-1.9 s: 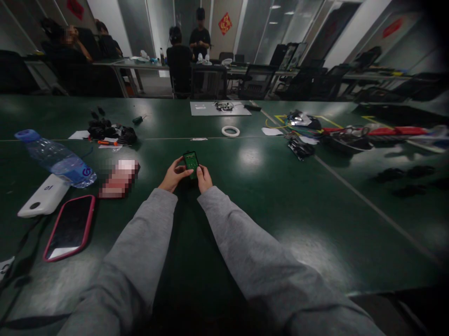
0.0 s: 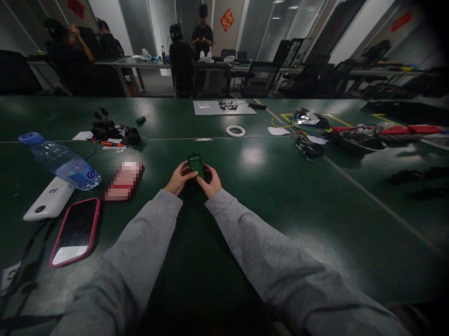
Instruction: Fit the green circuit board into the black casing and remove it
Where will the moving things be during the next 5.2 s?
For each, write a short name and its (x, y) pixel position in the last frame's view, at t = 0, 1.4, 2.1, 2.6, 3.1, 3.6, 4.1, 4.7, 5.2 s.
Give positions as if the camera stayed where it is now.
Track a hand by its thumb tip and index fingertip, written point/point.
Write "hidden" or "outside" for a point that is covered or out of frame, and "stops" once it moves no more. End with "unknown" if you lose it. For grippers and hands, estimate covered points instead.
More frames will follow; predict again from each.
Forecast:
green circuit board: (196, 166) hidden hidden hidden (185, 171) stops
black casing: (196, 167) (194, 174) (195, 175) (188, 173) (200, 162) (206, 167) (206, 166) (203, 166) (206, 164)
left hand: (197, 173)/(192, 161) (185, 161)/(201, 167) (187, 162)/(200, 165) (170, 161)/(194, 162) (169, 162)/(190, 161) (167, 163)/(184, 159) stops
right hand: (197, 176)/(204, 165) (188, 184)/(198, 166) (189, 183)/(198, 169) (187, 184)/(196, 166) (204, 174)/(210, 161) (210, 173)/(211, 163) (208, 171)/(213, 164) (204, 172)/(210, 160) (204, 174)/(213, 165)

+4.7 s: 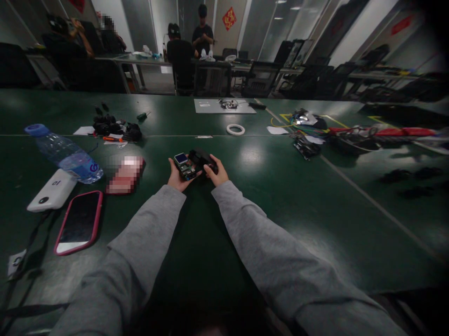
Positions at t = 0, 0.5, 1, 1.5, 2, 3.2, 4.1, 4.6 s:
green circuit board: (184, 166) (185, 166) (184, 167) (184, 167) (184, 167) (195, 166) (220, 165) (219, 165)
black casing: (203, 161) (207, 160) (270, 158) (292, 164) (331, 176) stops
right hand: (205, 168)/(210, 156) (205, 170)/(213, 161) (267, 164)/(277, 165) unknown

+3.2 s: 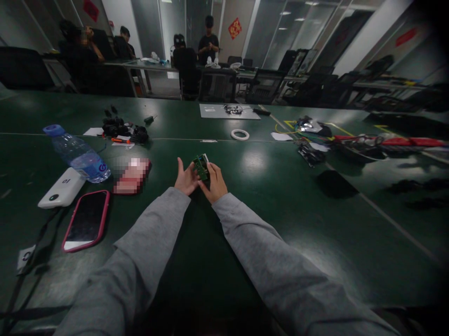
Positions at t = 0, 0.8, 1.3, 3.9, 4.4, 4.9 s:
green circuit board: (201, 169) (226, 169) (225, 168) (282, 176) (361, 166) (359, 175)
pink phone with lit screen: (133, 176) (133, 176) hidden (131, 170) (125, 171) (125, 171)
right hand: (199, 181)/(206, 162) (220, 172)/(231, 165) (219, 173)/(230, 166) (270, 178)/(283, 170) (341, 172)/(371, 163) (342, 181)/(370, 171)

